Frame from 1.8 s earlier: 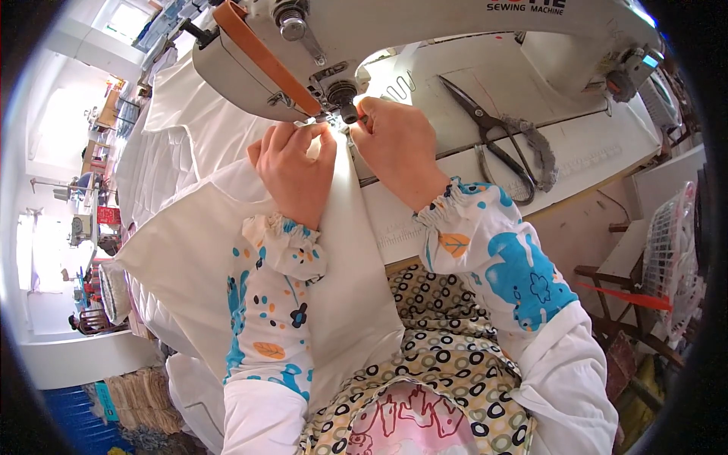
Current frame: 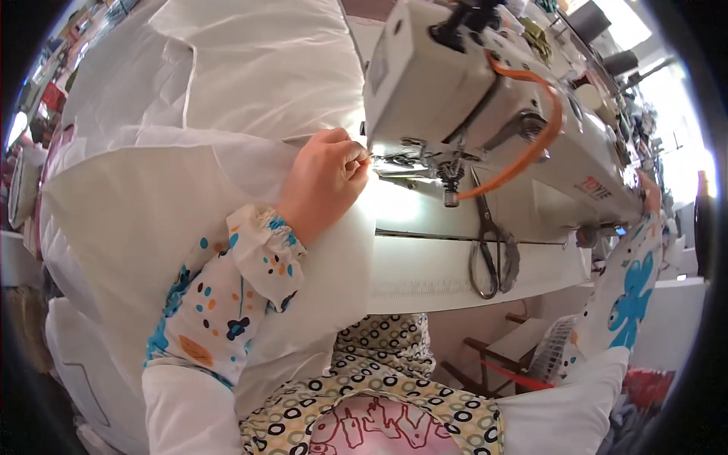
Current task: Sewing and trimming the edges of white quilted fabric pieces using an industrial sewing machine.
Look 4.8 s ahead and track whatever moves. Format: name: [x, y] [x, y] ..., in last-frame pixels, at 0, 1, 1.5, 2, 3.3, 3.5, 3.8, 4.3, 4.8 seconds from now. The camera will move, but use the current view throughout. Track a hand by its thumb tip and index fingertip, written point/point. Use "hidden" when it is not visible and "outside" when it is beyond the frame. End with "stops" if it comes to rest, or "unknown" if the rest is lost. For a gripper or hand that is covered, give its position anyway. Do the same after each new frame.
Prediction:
white fabric panel: [199, 250] [226, 237] [228, 234] [225, 232] [222, 237] stops
left hand: [370, 167]/[367, 168] [390, 175]/[382, 181] [382, 177]/[379, 183] [385, 176]/[383, 181] [387, 171]/[377, 180] [387, 171]/[379, 179] [385, 166]/[383, 165] [365, 160]/[356, 143] [359, 156]/[346, 154]
right hand: [643, 196]/[643, 198] [666, 261]/[662, 257] [438, 195]/[441, 198] [436, 184]/[442, 193] [406, 175]/[410, 206] [403, 173]/[408, 203] [408, 170]/[411, 198] [444, 184]/[437, 174] [400, 189]/[407, 186]

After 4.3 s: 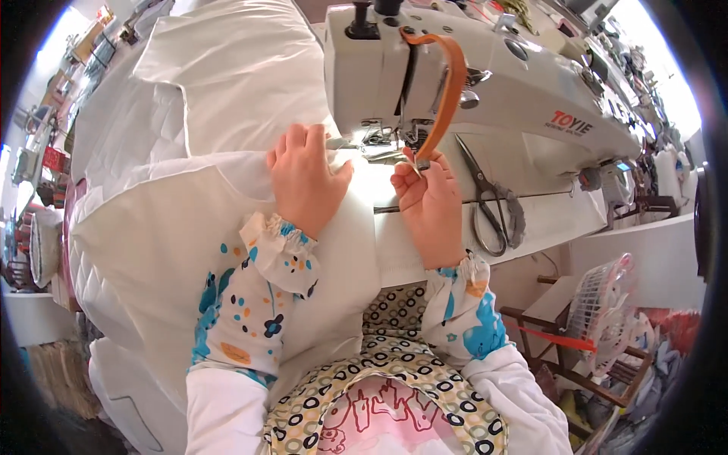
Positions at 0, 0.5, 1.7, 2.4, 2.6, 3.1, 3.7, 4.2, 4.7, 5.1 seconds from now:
left hand: [347, 155]/[335, 142] [340, 152]/[328, 154] [335, 152]/[332, 158] [339, 147]/[329, 151] [339, 147]/[326, 154] [341, 145]/[329, 150] [334, 136]/[325, 131] [326, 135]/[318, 127] [329, 136]/[323, 129] [329, 139]/[325, 134]
right hand: [423, 157]/[415, 150] [385, 172]/[390, 168] [379, 175]/[380, 172] [385, 169]/[391, 154] [410, 151]/[415, 123] [417, 132]/[416, 129] [413, 131]/[412, 128] [406, 133]/[405, 129] [413, 131]/[413, 129] [415, 158]/[417, 137]

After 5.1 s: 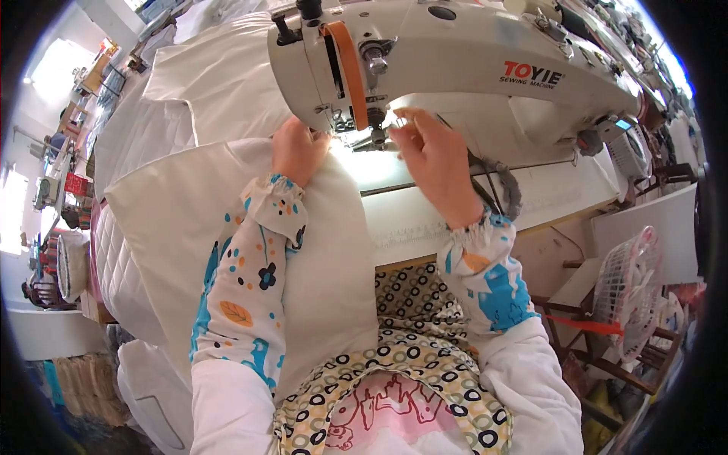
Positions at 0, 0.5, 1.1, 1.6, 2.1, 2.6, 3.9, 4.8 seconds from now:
white fabric panel: [250, 253] [260, 261] [260, 257] [250, 259] [251, 262] [257, 257] [238, 235] [238, 235]
large black scissors: [480, 165] [480, 165] [480, 165] [480, 165] [480, 165] [480, 165] [436, 256] [275, 153]
left hand: [324, 135]/[320, 130] [296, 135]/[292, 127] [290, 129]/[291, 125] [272, 106]/[274, 96] [274, 102]/[275, 93] [271, 139]/[274, 134] [312, 117]/[313, 107] [285, 95]/[281, 88]
right hand: [397, 138]/[396, 118] [356, 265]/[338, 244] [346, 269]/[340, 245] [337, 274]/[329, 246] [340, 274]/[332, 245] [349, 267]/[337, 243] [444, 285]/[452, 265] [296, 133]/[275, 191]

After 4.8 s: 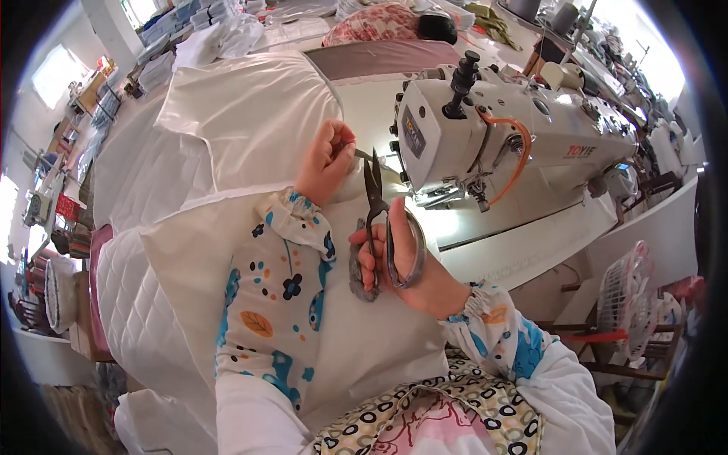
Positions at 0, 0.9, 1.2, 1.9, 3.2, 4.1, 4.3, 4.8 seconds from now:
white fabric panel with grey binding: [256, 119] [256, 119] [256, 119] [256, 119] [256, 119] [242, 110] [213, 101] [205, 109]
large black scissors: [378, 210] [398, 241] [500, 289] [527, 213] [527, 217] [505, 212] stops
left hand: [354, 146]/[352, 138] [348, 148]/[351, 149] [302, 129]/[301, 130] [396, 170]/[390, 167] [390, 165]/[394, 158] [297, 160]/[292, 152] [248, 157]/[242, 145] [331, 187]/[310, 159]
right hand: [403, 194]/[355, 245] [420, 232]/[399, 280] [501, 312]/[500, 307] [526, 223]/[534, 207] [525, 228]/[534, 212] [504, 228]/[515, 211] stops

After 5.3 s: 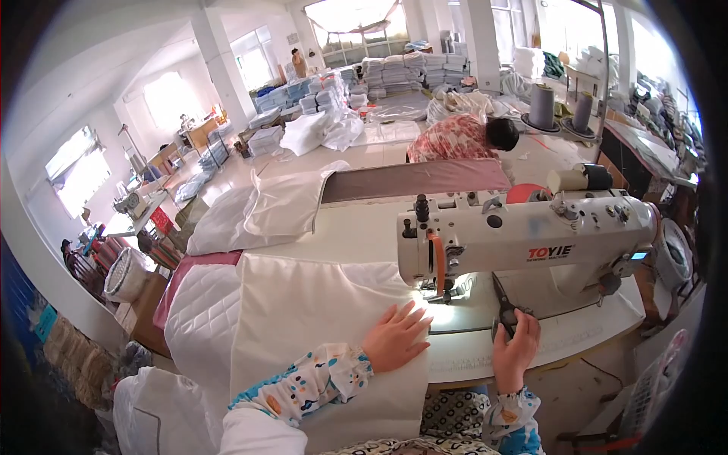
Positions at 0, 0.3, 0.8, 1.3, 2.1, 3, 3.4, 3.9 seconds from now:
left hand: [425, 344]/[429, 316] [424, 344]/[429, 317] [421, 343]/[427, 323] [425, 353]/[429, 338] [420, 372]/[427, 360] [411, 367]/[417, 357] [405, 393]/[406, 361] [372, 284]/[356, 268]
right hand: [503, 328]/[518, 312] [503, 328]/[517, 312] [502, 328]/[517, 312] [503, 328]/[517, 312] [502, 326]/[516, 311] [399, 424]/[398, 419] [411, 429]/[410, 419] [408, 410]/[395, 394]

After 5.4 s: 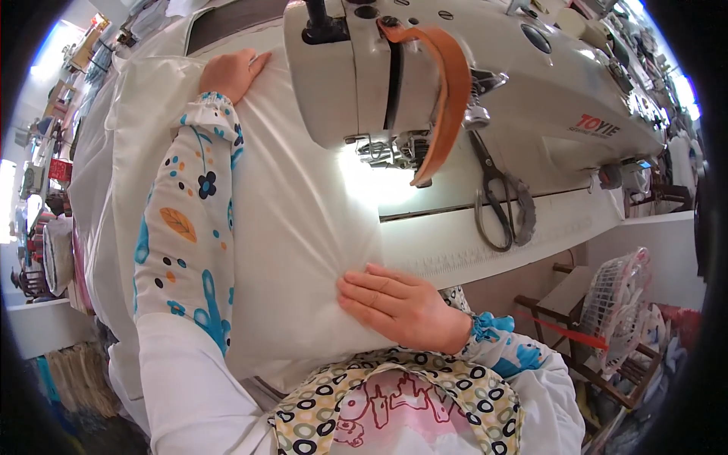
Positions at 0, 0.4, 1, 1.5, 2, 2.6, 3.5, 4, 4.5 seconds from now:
white fabric panel: [262, 210] [263, 184] [278, 186] [261, 207] [251, 194] [240, 195] [251, 203] [260, 218] [261, 189]
left hand: [269, 52]/[252, 59] [277, 30]/[260, 35] [288, 155]/[292, 115] [222, 366]/[204, 352] [279, 379]/[258, 362] [261, 366]/[255, 349] [251, 363]/[242, 352] [235, 359]/[223, 338] [213, 313]/[199, 293]
right hand: [373, 315]/[347, 298] [363, 286]/[336, 262] [373, 290]/[338, 267] [378, 335]/[352, 318] [383, 337]/[357, 322] [379, 333]/[350, 319] [381, 336]/[351, 322] [379, 330]/[353, 316] [378, 326]/[346, 316]

